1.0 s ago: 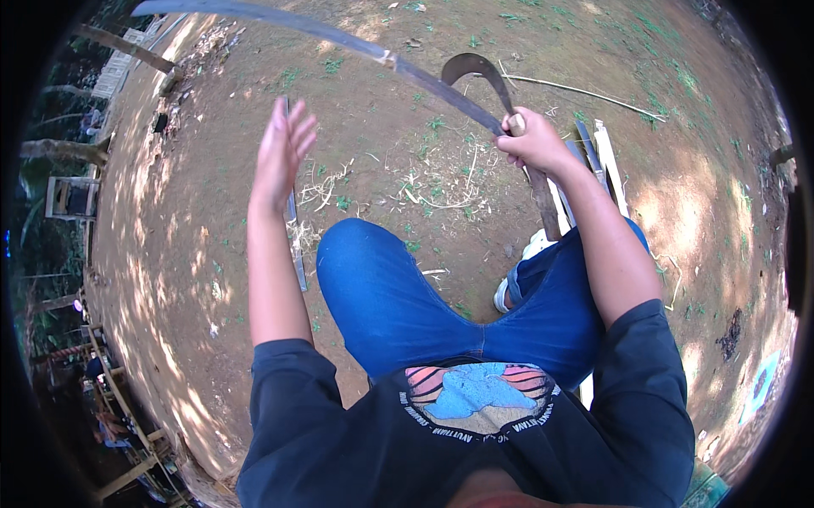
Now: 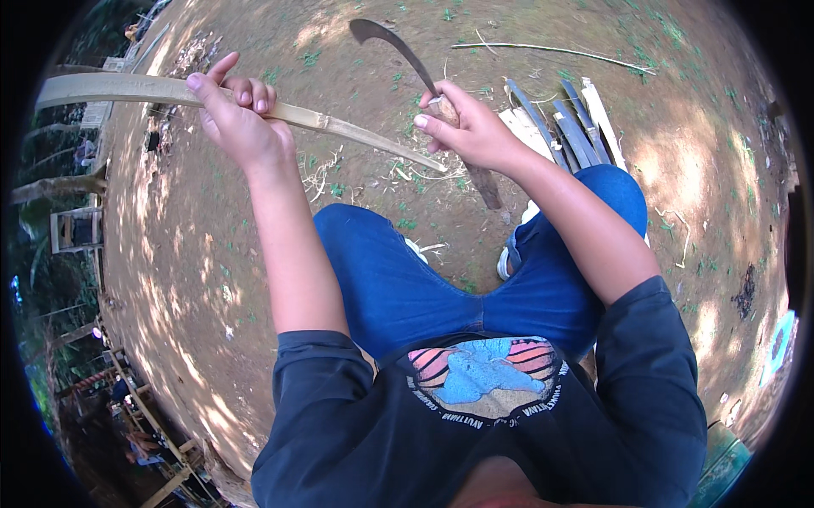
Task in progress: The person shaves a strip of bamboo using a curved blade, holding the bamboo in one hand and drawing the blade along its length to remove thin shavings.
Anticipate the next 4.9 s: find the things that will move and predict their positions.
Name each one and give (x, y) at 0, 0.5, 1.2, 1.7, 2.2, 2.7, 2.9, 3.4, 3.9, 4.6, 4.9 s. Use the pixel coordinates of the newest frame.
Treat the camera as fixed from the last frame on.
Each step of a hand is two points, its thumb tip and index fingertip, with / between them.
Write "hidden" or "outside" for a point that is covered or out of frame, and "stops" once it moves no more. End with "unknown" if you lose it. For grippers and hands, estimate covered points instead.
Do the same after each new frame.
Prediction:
long bamboo strip: (290, 113) (282, 99) (252, 120) (272, 112) (283, 105) (293, 102) (293, 108) (277, 92) (289, 91) (291, 97) (286, 110)
curved blade with wooden handle: (413, 61) (375, 133) (323, 148) (368, 143) (383, 140) (429, 166) (405, 163) (332, 136) (357, 134) (429, 167) (225, 163)
left hand: (188, 82)/(237, 57) (63, 114)/(97, 53) (37, 156)/(67, 110) unknown
right hand: (422, 124)/(428, 112) (385, 186)/(405, 185) (346, 199)/(363, 198) (385, 193)/(394, 188) (407, 183)/(415, 182) (433, 187)/(438, 185) (414, 188)/(422, 188) (360, 193)/(370, 188) (378, 193)/(386, 183) (437, 191)/(441, 190) (314, 215)/(319, 200)

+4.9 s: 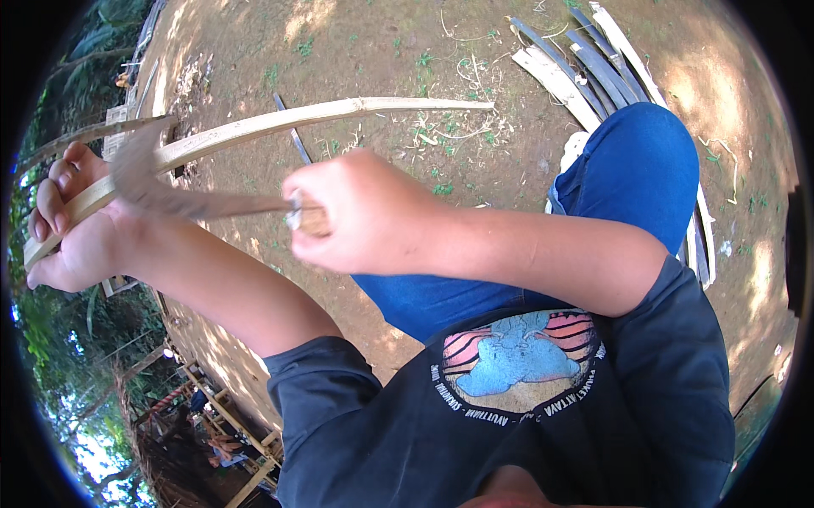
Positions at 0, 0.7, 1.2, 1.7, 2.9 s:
long bamboo strip: (265, 123) (271, 113) (275, 101) (269, 94) hidden
curved blade with wooden handle: (210, 204) (383, 119) (154, 210) (224, 143) (396, 118)
left hand: (37, 283)/(48, 224) (30, 269)/(46, 209) (29, 237)/(43, 200) unknown
right hand: (312, 227)/(317, 208) (413, 166)/(420, 161) (271, 225)/(277, 205) (329, 193)/(340, 170) (418, 166)/(424, 157)

